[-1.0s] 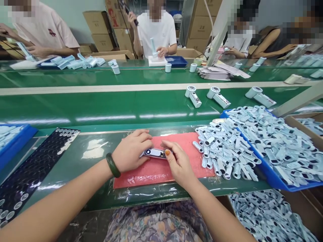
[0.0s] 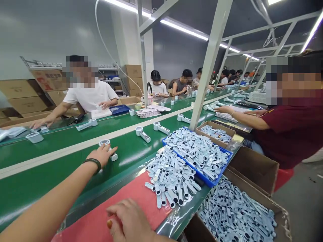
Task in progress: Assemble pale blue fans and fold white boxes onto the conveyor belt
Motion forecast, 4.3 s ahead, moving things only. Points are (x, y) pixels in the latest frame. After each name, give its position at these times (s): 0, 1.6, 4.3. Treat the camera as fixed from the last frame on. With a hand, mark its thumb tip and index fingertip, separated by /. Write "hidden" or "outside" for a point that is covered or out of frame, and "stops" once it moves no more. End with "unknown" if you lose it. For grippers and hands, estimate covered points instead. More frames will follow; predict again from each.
stack of flat white box blanks: (158, 108) (158, 108) (142, 103)

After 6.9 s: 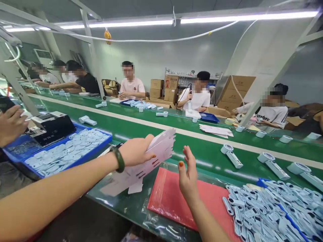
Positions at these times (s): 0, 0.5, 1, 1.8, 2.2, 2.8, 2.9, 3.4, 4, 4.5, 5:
stack of flat white box blanks: (144, 161) (140, 175) (119, 176) (111, 180) (91, 175) (85, 176) (89, 174) (93, 174) (107, 164) stops
white folding box: hidden hidden hidden hidden hidden hidden hidden hidden (167, 178) (168, 184) (173, 185)
left hand: (152, 154)/(150, 145) (147, 182)/(160, 153) (139, 182)/(147, 160) (110, 186)/(110, 176) (101, 159)/(99, 156) (76, 200)/(75, 180) (91, 188)/(88, 170) (89, 166)/(99, 157) (150, 186)/(170, 188) (166, 210)/(170, 175) (175, 174)/(183, 170)
right hand: (181, 163)/(187, 148) (183, 161)/(178, 156) (162, 162)/(150, 161) (137, 172)/(144, 158) (151, 172)/(149, 167) (125, 176)/(122, 169) (124, 171)/(121, 163) (138, 176)/(135, 169) (196, 202)/(187, 190) (182, 195)/(178, 192) (181, 204)/(177, 196)

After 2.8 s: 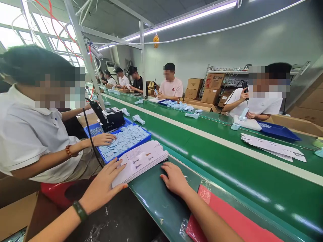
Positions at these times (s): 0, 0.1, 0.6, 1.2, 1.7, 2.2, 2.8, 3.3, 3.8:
stack of flat white box blanks: (132, 165) (135, 164) (137, 165) (151, 161) stops
white folding box: hidden hidden hidden (223, 206) (222, 213) (231, 219) (223, 217) (233, 197) (297, 223)
left hand: (125, 184)/(125, 166) (135, 177)/(134, 160) (135, 157)/(142, 150) (194, 202)/(227, 222) outside/(223, 201) (236, 206)/(253, 206) (222, 239)/(251, 216) (221, 214)/(233, 180) (249, 223)/(258, 174)
right hand: (163, 176)/(160, 168) (162, 170)/(159, 161) (179, 183)/(175, 174) outside/(258, 239) outside/(235, 230) outside/(234, 236) (237, 240)/(232, 216) outside/(304, 213) unknown

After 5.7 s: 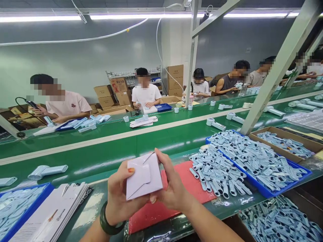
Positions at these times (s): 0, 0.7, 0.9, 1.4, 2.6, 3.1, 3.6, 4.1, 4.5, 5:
white folding box: hidden (133, 185) (133, 187) (118, 184) (98, 161) (160, 130) (177, 124) (176, 130) stops
white folding box: hidden hidden hidden hidden hidden hidden hidden (66, 207) (115, 199) outside
right hand: (149, 208)/(158, 152) (155, 199)/(159, 163) (155, 199)/(159, 163) (152, 204)/(156, 160) (153, 192)/(152, 172) (162, 138)/(173, 131) (178, 133)/(184, 130) (132, 171)/(129, 176) (140, 207)/(137, 199) outside

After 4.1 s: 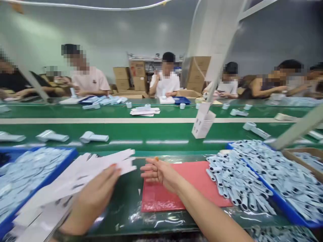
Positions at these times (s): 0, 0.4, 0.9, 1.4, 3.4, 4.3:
white folding box: (88, 176) (133, 182) outside outside (200, 190) (169, 179)
left hand: (112, 188)/(124, 177) (138, 187)/(143, 166) outside/(149, 211) outside/(160, 225) (168, 208)/(160, 175) (162, 173)/(160, 155)
right hand: (149, 157)/(143, 161) (158, 195)/(153, 185) outside/(158, 241) outside/(164, 239) (172, 216)/(185, 154) (170, 189)/(174, 162)

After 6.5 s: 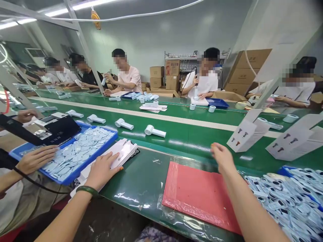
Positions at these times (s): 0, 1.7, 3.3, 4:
white folding box: hidden (182, 233) (212, 182) (201, 187)
left hand: (121, 165)/(118, 154) outside/(172, 198) unknown

